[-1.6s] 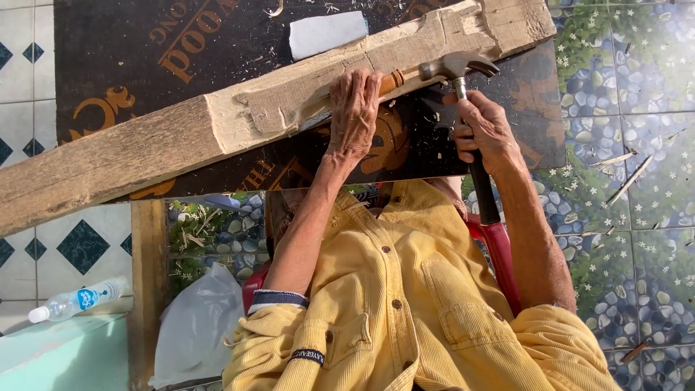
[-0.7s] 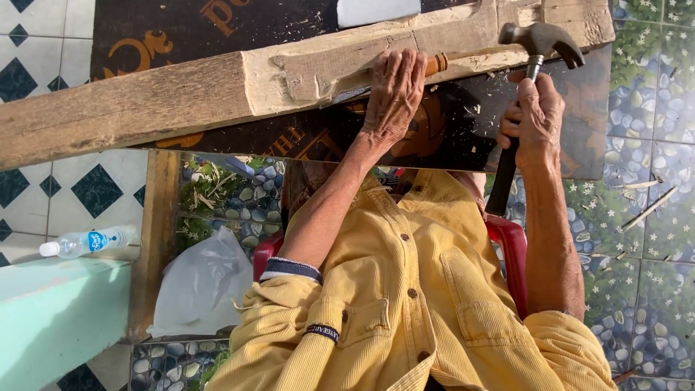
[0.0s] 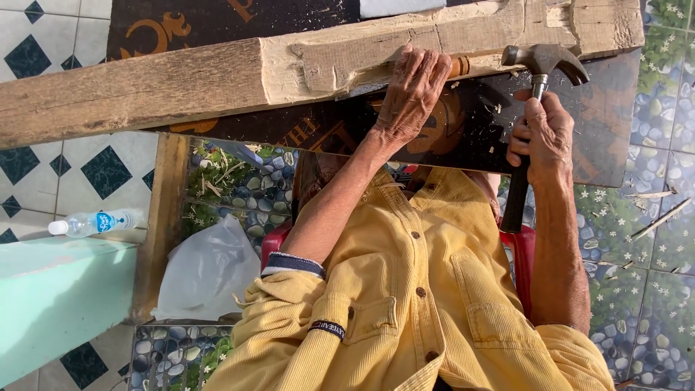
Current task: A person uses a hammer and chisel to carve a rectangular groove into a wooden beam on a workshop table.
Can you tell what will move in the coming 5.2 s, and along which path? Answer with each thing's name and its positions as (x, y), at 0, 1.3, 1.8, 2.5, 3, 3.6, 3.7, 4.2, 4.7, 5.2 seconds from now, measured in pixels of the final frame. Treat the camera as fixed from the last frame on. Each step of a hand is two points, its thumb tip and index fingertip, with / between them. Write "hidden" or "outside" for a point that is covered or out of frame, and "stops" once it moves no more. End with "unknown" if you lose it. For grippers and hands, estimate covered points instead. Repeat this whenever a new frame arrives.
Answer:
claw hammer with black grip: (533, 117) (520, 135) stops
wood-handled chisel: (415, 77) (406, 116) (401, 125) (413, 126) (418, 124) (409, 118) (409, 116) (411, 118) (417, 124) (406, 114)
left hand: (427, 79)/(446, 56) (425, 115)/(446, 109) (420, 134)/(437, 122) (433, 131)/(455, 134) (437, 127)/(462, 127) (428, 117)/(453, 114) (427, 116)/(451, 111) (429, 121)/(454, 118) (440, 129)/(458, 131) (430, 118)/(449, 108)
right hand: (533, 96)/(518, 101) (514, 114)/(502, 114) stops

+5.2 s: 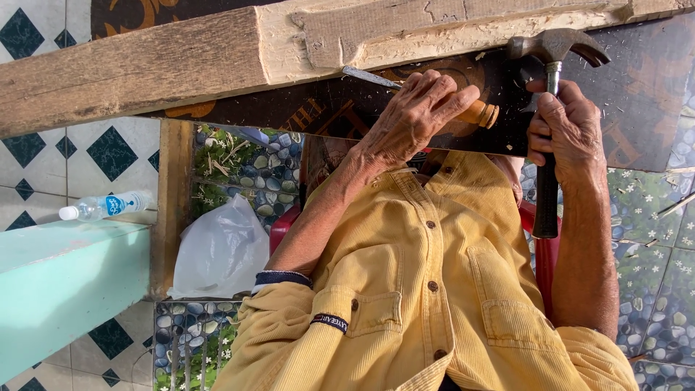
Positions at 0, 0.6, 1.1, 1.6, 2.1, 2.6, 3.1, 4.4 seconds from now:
wood-handled chisel: (421, 93) (402, 64) (316, 28) (431, 80) (446, 91) (440, 82) (439, 81) (438, 56)
left hand: (449, 98)/(472, 87) (443, 64)/(428, 58) (348, 22)/(339, 21) (482, 98)/(468, 65) (490, 97)/(504, 78) (482, 99)/(500, 68) (484, 96)/(495, 74) (480, 59)/(485, 24)

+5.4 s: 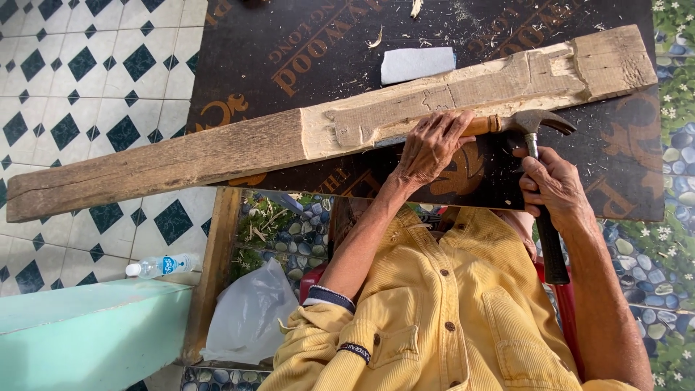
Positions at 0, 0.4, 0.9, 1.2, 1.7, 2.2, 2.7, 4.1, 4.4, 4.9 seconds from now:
claw hammer with black grip: (538, 178) (538, 178) (536, 176) (540, 177) (547, 174) (541, 172) (532, 179) (523, 182) (539, 170) (523, 176)
left hand: (474, 134)/(471, 111) (470, 132)/(466, 107) (472, 132)/(468, 111) (468, 135)/(465, 109) (458, 135)/(464, 109) (465, 137)/(467, 109) (462, 135)/(465, 108) (454, 132)/(464, 109) stops
right hand: (527, 157)/(515, 155) (525, 158)/(515, 156) (523, 156)/(516, 155) (533, 156)/(521, 157) (542, 157)/(531, 154) (536, 156)/(530, 157) (524, 159)/(513, 164) (515, 161)/(504, 165) (533, 155)/(525, 153) (514, 155)/(506, 161)

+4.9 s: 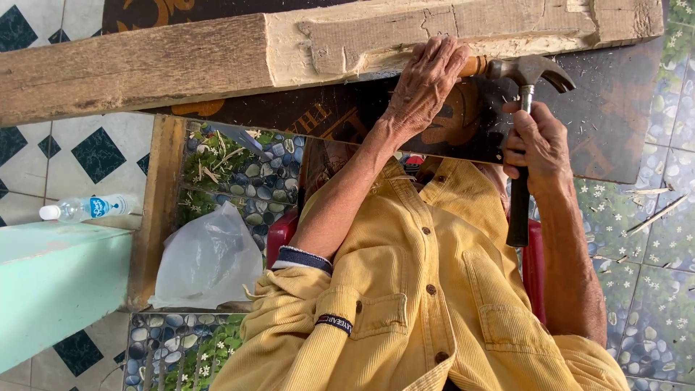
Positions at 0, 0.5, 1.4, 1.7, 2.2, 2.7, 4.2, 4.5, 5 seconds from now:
claw hammer with black grip: (523, 134) (541, 129) (515, 134) (514, 137) (511, 138) (512, 139) (517, 136) (542, 127) (544, 118)
wood-handled chisel: (425, 71) (424, 73) (423, 70) (421, 72) (425, 69) (412, 56) (419, 79) (418, 72) (414, 68)
left hand: (450, 76)/(465, 48) (443, 75)/(461, 50) (448, 75)/(463, 47) (447, 75)/(461, 49) (463, 76)/(464, 38) (444, 66)/(442, 24) (451, 82)/(461, 68) (439, 72)/(457, 47) (427, 67)/(452, 42)
right hand: (519, 109)/(508, 114) (541, 111)/(531, 111) (510, 112)/(500, 116) (510, 114)/(497, 115) (506, 116)/(493, 116) (506, 118)/(493, 116) (518, 113)/(501, 111) (552, 104)/(533, 104) (547, 98)/(534, 95)

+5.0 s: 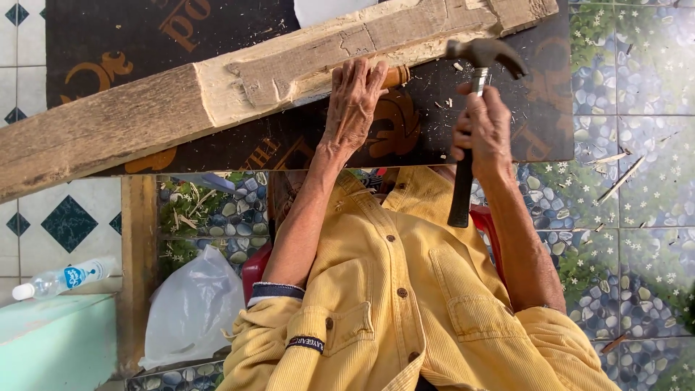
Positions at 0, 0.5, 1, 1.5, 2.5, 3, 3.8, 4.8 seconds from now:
claw hammer with black grip: (474, 114) (456, 127) (457, 135) stops
left hand: (366, 84)/(380, 60) (384, 87)/(376, 68) stops
right hand: (471, 96)/(460, 95) (445, 106)/(433, 105) (443, 115)/(433, 110) stops

